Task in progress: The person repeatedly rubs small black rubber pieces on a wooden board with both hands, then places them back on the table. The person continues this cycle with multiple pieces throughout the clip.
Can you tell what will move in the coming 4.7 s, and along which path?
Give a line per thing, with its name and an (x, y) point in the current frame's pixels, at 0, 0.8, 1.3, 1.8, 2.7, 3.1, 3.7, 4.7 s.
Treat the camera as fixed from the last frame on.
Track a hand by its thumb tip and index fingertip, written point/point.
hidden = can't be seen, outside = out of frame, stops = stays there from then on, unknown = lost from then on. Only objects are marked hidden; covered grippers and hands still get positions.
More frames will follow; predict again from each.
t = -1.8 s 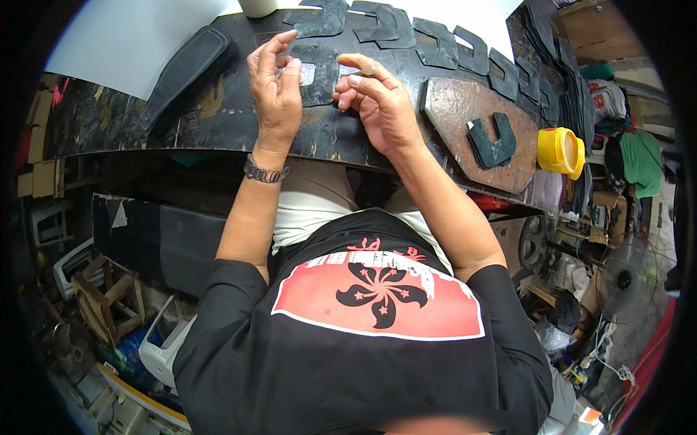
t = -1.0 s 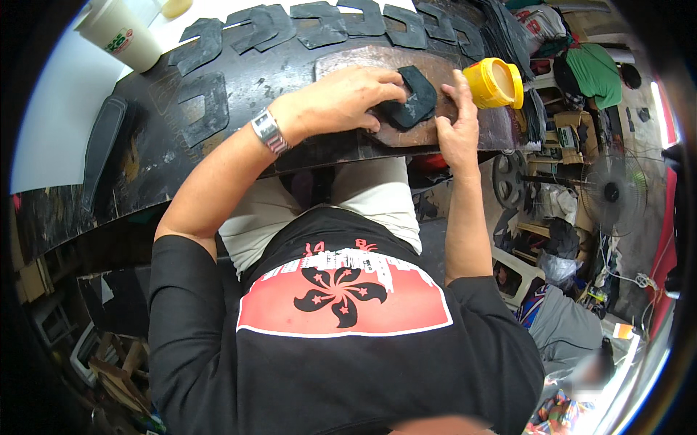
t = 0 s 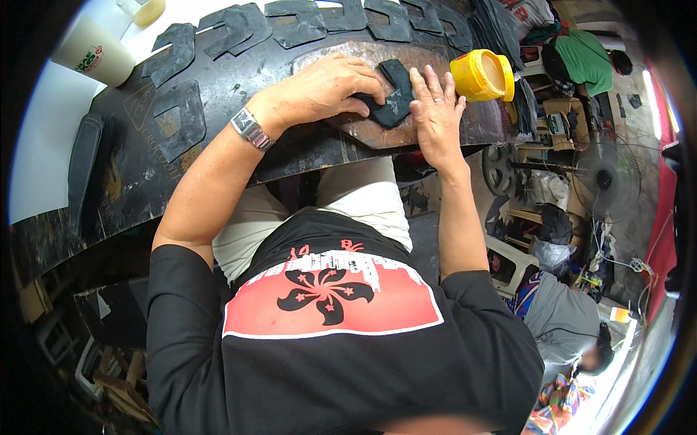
left hand: (363, 112)/(376, 97) (356, 102)/(366, 93) (357, 105)/(368, 95) (358, 103)/(368, 95) (356, 101)/(370, 94) (357, 101)/(371, 94) (359, 99)/(362, 89) (339, 67)/(349, 61)
right hand: (409, 102)/(412, 71) (385, 128)/(393, 86) (446, 96)/(418, 74) (387, 113)/(399, 77) (413, 87)/(399, 63) (392, 96)/(404, 61) (450, 87)/(419, 53) (336, 139)/(375, 82)

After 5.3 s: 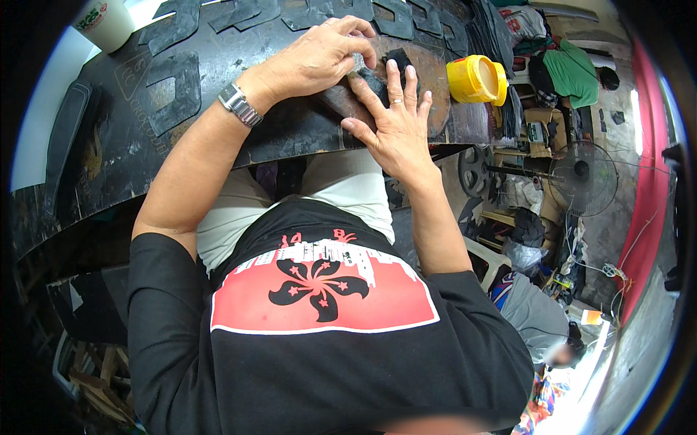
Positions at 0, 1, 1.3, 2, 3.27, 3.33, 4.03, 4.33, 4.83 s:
black U-shaped rubber piece: (384, 87) (394, 97) (389, 95) (392, 93) (396, 99) (396, 99) (395, 93) stops
left hand: (342, 56)/(365, 61) (356, 80)/(370, 64) (358, 80)/(370, 63) (356, 84)/(371, 70) (361, 88)/(375, 76) (360, 90)/(373, 78) (361, 84)/(380, 59) (359, 86)/(381, 63) (362, 85)/(378, 65)
right hand: (341, 125)/(352, 82) (416, 101)/(415, 75) (392, 105)/(411, 75) (390, 123)/(384, 93) (420, 87)/(449, 62) (421, 88)/(451, 63) (418, 96)/(439, 53) (416, 88)/(446, 52) (406, 96)/(427, 57)

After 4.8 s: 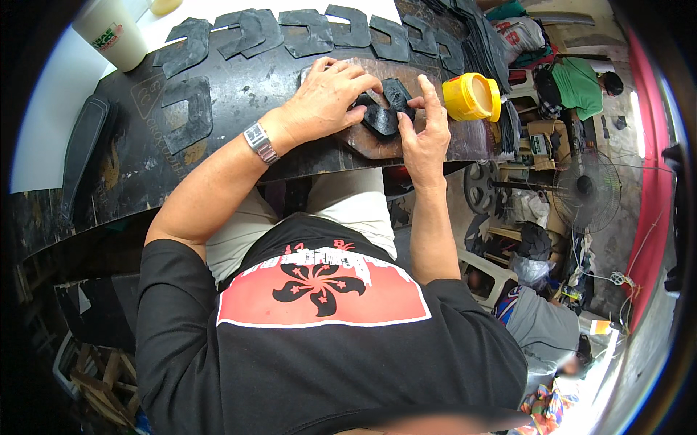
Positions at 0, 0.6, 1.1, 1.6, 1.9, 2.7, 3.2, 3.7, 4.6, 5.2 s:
black U-shaped rubber piece: (390, 113) (389, 116) (390, 110) (331, 116) (258, 100) (252, 99) (252, 100) (251, 99) (257, 97) (257, 97)
left hand: (361, 108)/(375, 89) (359, 108)/(377, 93) (360, 108)/(377, 100) (314, 116)/(323, 97) (249, 110)/(247, 88) (237, 131)/(236, 88) (235, 125)/(227, 84) (233, 127)/(236, 87) (212, 114)/(225, 80) (369, 80)/(367, 71)
right hand: (403, 117)/(421, 79) (411, 120)/(433, 81) (432, 110)/(440, 82) (419, 130)/(432, 87) (403, 128)/(435, 90) (385, 123)/(423, 87) (389, 125)/(418, 87) (385, 124)/(416, 87) (384, 126)/(415, 89) (402, 127)/(431, 90)

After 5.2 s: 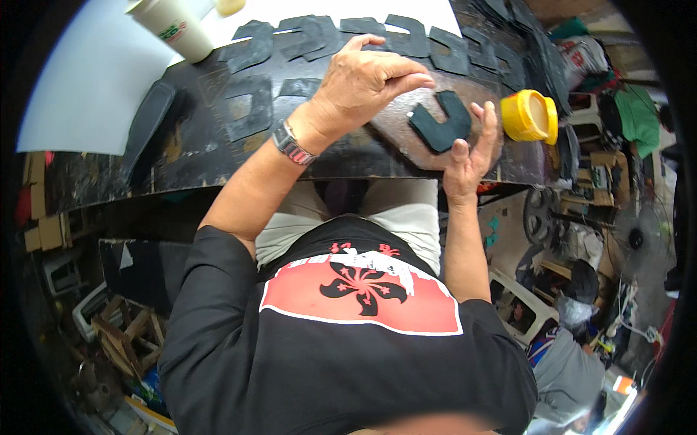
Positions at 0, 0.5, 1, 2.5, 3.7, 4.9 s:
left hand: (421, 90)/(421, 81) (413, 139)/(426, 121) (419, 134)/(432, 120) (415, 127)/(427, 117) (413, 126)/(425, 116) (413, 126)/(420, 114)
right hand: (453, 140)/(486, 105) (518, 129)/(523, 117) (539, 110)/(544, 118) (444, 146)/(463, 113) (440, 134)/(457, 99) (409, 155)/(438, 111)

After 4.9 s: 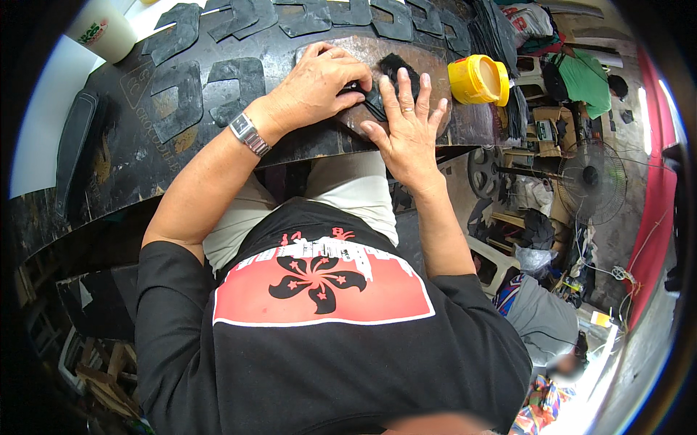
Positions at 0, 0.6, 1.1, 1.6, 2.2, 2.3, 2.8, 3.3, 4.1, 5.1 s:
black U-shaped rubber piece: (387, 96) (390, 89) (390, 88) (385, 95) (390, 98) (387, 98) (388, 95) (382, 86) (374, 55) (134, 129)
left hand: (356, 97)/(363, 84) (354, 80)/(375, 55) (338, 60)/(357, 50) (337, 79)/(357, 77) (358, 96)/(362, 73) (358, 95)/(366, 66) (351, 77)/(367, 57) (361, 86)/(379, 54) (344, 48)/(362, 13) (115, 155)/(121, 125)
right hand: (355, 128)/(382, 79) (333, 133)/(375, 78) (331, 133)/(353, 78) (371, 136)/(369, 107) (386, 126)/(402, 92) (379, 133)/(395, 96) (358, 137)/(370, 96) (367, 131)/(371, 98) (414, 88)/(436, 66) (415, 86)/(433, 63)

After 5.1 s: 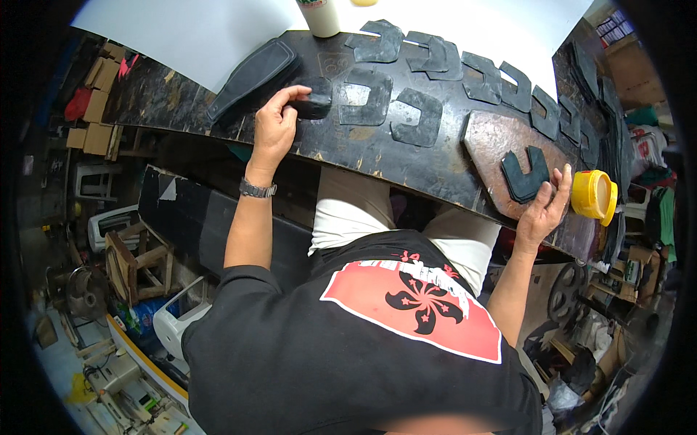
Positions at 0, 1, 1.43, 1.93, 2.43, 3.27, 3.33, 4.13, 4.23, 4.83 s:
black U-shaped rubber piece: (315, 98) (311, 94) (311, 104) (301, 109) (296, 99) (299, 98) (298, 98) (310, 96) (305, 97) (317, 97)
left hand: (289, 106)/(306, 88) (285, 108)/(290, 81) (275, 104)/(281, 75) (264, 106)/(264, 85) (266, 100)/(260, 83) (281, 121)/(267, 100) (281, 121)/(267, 99) (277, 111)/(278, 80) (278, 111)/(276, 82) (298, 92)/(302, 71)
right hand: (546, 181)/(565, 166) (553, 194)/(571, 172) (553, 193)/(571, 171) (553, 191)/(571, 171) (554, 191)/(569, 170) (548, 184)/(563, 168) (546, 183)/(562, 167) (549, 187)/(568, 171) (548, 186)/(568, 171) (543, 186)/(565, 171)

